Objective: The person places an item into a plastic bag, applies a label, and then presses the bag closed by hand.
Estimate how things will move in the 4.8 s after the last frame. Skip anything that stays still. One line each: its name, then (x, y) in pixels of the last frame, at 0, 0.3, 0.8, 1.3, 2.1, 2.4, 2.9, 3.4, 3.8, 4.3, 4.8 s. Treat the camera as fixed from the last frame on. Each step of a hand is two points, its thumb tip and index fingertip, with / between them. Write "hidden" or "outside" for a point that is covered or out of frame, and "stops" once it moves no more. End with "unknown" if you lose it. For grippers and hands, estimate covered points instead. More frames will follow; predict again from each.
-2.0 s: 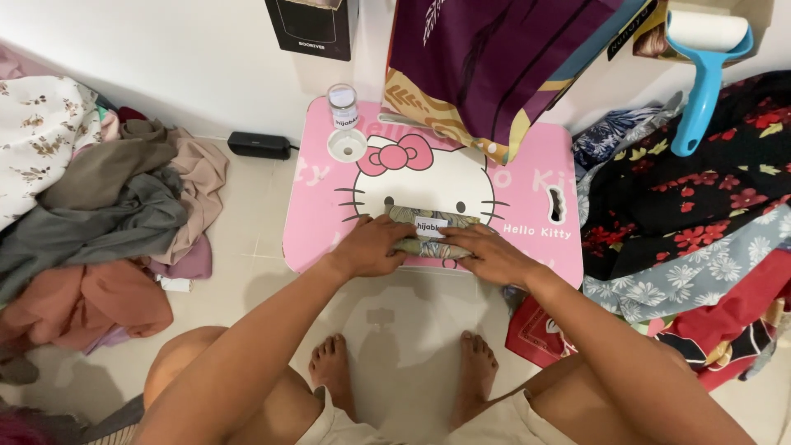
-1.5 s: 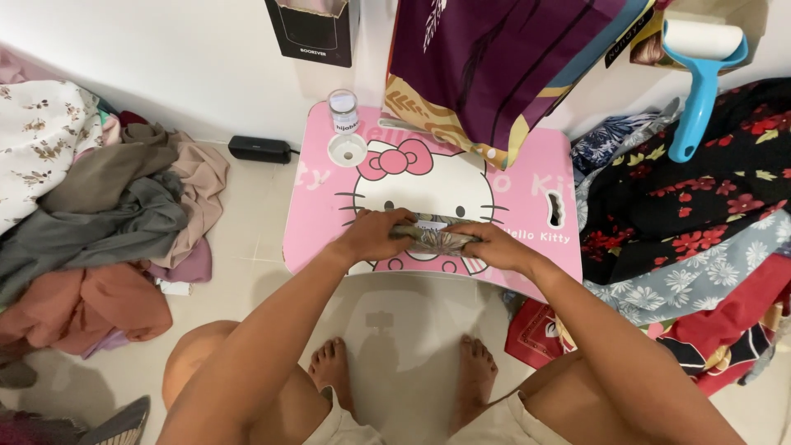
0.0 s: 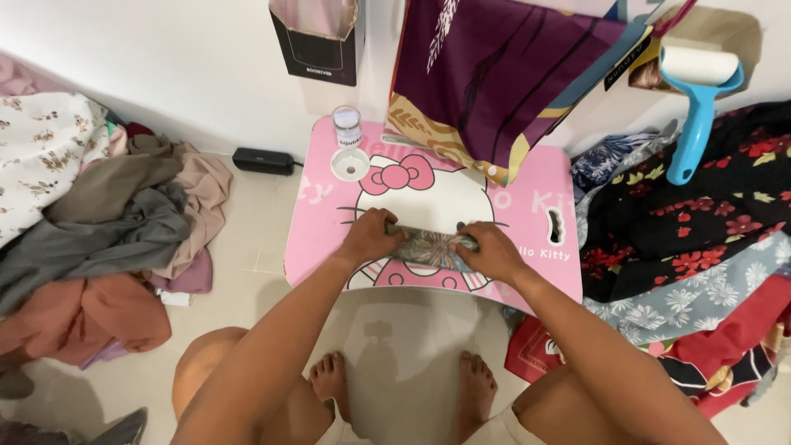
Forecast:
folded green floral scarf: (429, 248) (427, 261) (426, 276) (431, 294) (440, 284) (451, 263) (459, 236) (461, 233) (457, 241) stops
left hand: (403, 237)/(393, 223) (406, 241)/(394, 222) (409, 252)/(403, 230) (415, 264)/(417, 239) (440, 252)/(420, 235) (443, 213)/(434, 212) (445, 181)/(443, 177) (426, 156)/(421, 138) outside outside outside
right hand: (457, 249)/(460, 236) (448, 266)/(455, 258) (445, 288)/(464, 315) (447, 297)/(438, 306) (444, 299)/(433, 247) (450, 281)/(435, 227) (468, 254)/(440, 193) (474, 252)/(447, 198) (469, 254)/(436, 208) stops

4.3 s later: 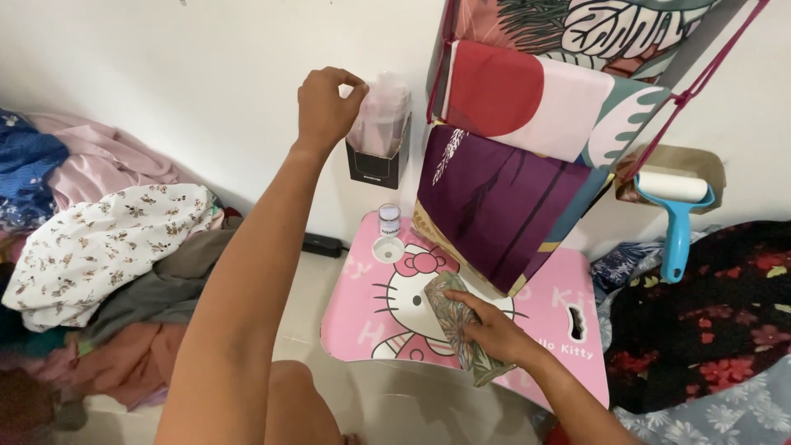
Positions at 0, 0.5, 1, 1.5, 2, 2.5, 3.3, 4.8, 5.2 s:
folded green floral scarf: (467, 326) (467, 329) (474, 327) (475, 325) (488, 331) (476, 327) (471, 310) (492, 291) (496, 293)
clear plastic bag: (371, 117) (369, 105) (384, 76) (398, 64) (397, 231) (414, 295) (418, 265) (442, 279) (439, 272)
left hand: (362, 90)/(358, 90) (350, 57)/(353, 62) outside outside (424, 298)/(421, 290) (438, 340)/(438, 327) (451, 295)/(450, 287) (426, 273)/(415, 264) (420, 259)/(410, 249)
right hand: (472, 334)/(447, 294) (475, 337)/(448, 298) (480, 335)/(454, 295) (480, 335)/(455, 293) (490, 343)/(473, 300) (481, 341)/(463, 300) (455, 296)/(457, 281) (487, 293)/(497, 260) (492, 288)/(499, 261)

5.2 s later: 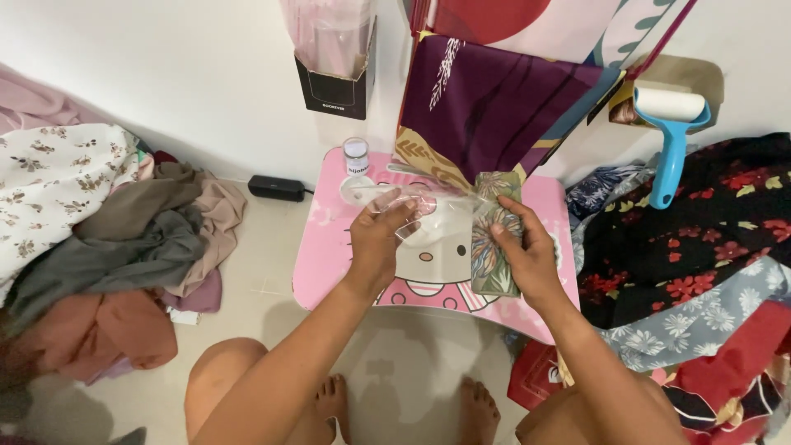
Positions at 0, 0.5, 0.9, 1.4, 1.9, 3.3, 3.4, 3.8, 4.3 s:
folded green floral scarf: (496, 235) (477, 252) (477, 253) (477, 255) (479, 267) (457, 257) (454, 253) (453, 241) (454, 242)
clear plastic bag: (435, 215) (432, 206) (433, 208) (428, 206) (408, 194) (427, 204) (424, 201) (433, 207) (436, 214)
left hand: (415, 203)/(400, 191) (418, 203)/(401, 187) (438, 212)/(422, 192) (428, 203)/(420, 202) (392, 192)/(392, 196) (440, 207)/(422, 204) (434, 198)/(414, 198) (451, 216)/(430, 201) (427, 200)/(422, 193)
right hand: (493, 230)/(499, 200) (473, 242)/(472, 221) (473, 242)/(471, 227) (473, 247)/(474, 226) (475, 272)/(471, 236) (455, 286)/(458, 219) (464, 287)/(472, 219) (473, 271)/(478, 224) (474, 273)/(479, 228)

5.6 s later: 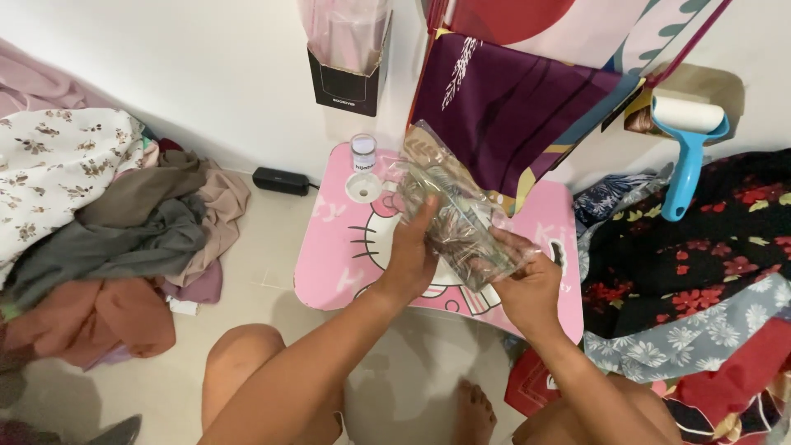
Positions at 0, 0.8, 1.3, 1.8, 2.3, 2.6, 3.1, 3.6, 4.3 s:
folded green floral scarf: (455, 229) (447, 223) (441, 215) (439, 216) (438, 217) (437, 219) (437, 219) (439, 225) (448, 228)
clear plastic bag: (451, 216) (447, 213) (448, 216) (450, 221) (449, 220) (447, 223) (444, 224) (449, 229) (455, 233)
left hand: (438, 190)/(443, 187) (427, 176)/(425, 193) (426, 178)/(433, 184) (413, 177)/(438, 177) (395, 166)/(429, 172) (390, 166)/(420, 170) (400, 171)/(418, 176) stops
right hand: (474, 265)/(496, 232) (466, 273)/(488, 232) (474, 259)/(473, 242) (462, 263)/(475, 236) (452, 291)/(470, 234) (460, 290)/(459, 256) (439, 288)/(432, 257) (436, 292)/(443, 232) (442, 292)/(438, 249)

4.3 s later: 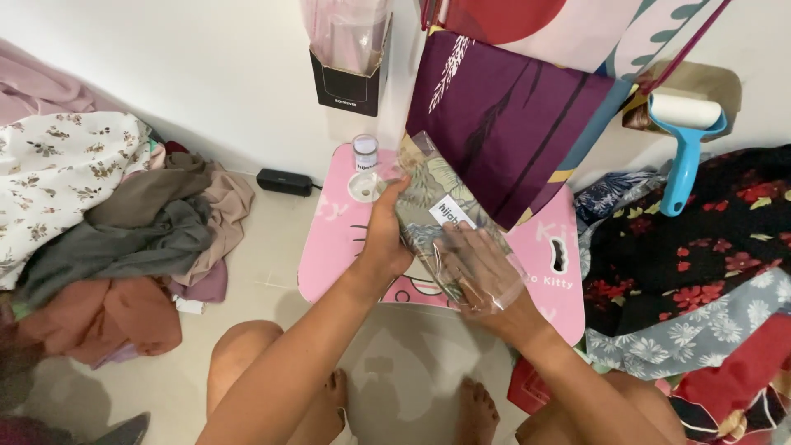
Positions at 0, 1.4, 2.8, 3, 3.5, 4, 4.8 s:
folded green floral scarf: (447, 225) (451, 220) (456, 216) (453, 210) (448, 200) (433, 187) (473, 194)
clear plastic bag: (455, 230) (460, 237) (470, 237) (470, 231) (463, 217) (444, 192) (499, 195)
left hand: (404, 170)/(422, 177) (411, 181)/(452, 191) (430, 193)/(449, 201) (427, 190)/(445, 198) (411, 192)/(430, 195) (405, 196)/(415, 188) (397, 195)/(422, 191)
right hand: (441, 289)/(437, 246) (441, 264)/(443, 222) (469, 295)/(458, 229) (471, 273)/(458, 231) (485, 279)/(464, 229) (470, 280)/(473, 256) (524, 220)/(514, 212)

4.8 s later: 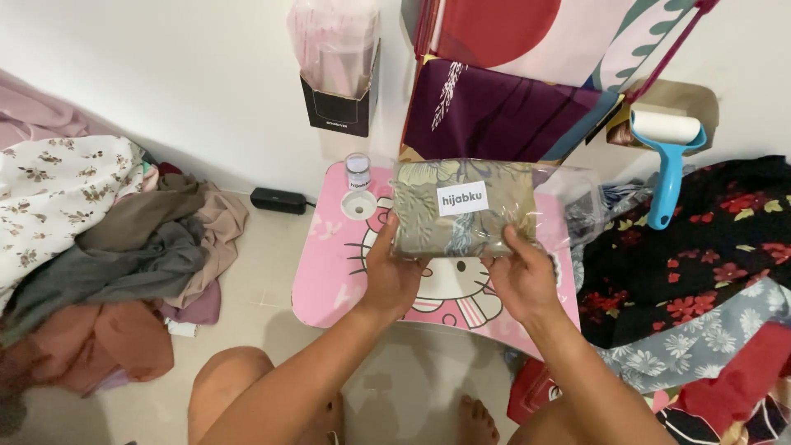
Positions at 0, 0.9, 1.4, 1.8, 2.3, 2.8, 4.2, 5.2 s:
folded green floral scarf: (463, 208) (455, 256) (457, 257) (458, 236) (446, 258) (447, 264) stops
clear plastic bag: (488, 208) (455, 255) (459, 249) (458, 232) (446, 273) (447, 280) (445, 271) (446, 269)
left hand: (390, 211)/(414, 206) (444, 246)/(439, 227) (442, 239)/(437, 223) (443, 222)/(437, 214) (407, 318)/(413, 307) (414, 314)/(418, 312) (406, 305)/(406, 302) (406, 301)/(404, 297)
right hand: (514, 231)/(504, 224) (474, 258)/(475, 236) (490, 239)/(492, 229) (502, 229)/(502, 228) (484, 329)/(478, 314) (484, 330)/(473, 320) (481, 318)/(481, 314) (486, 310)/(489, 307)

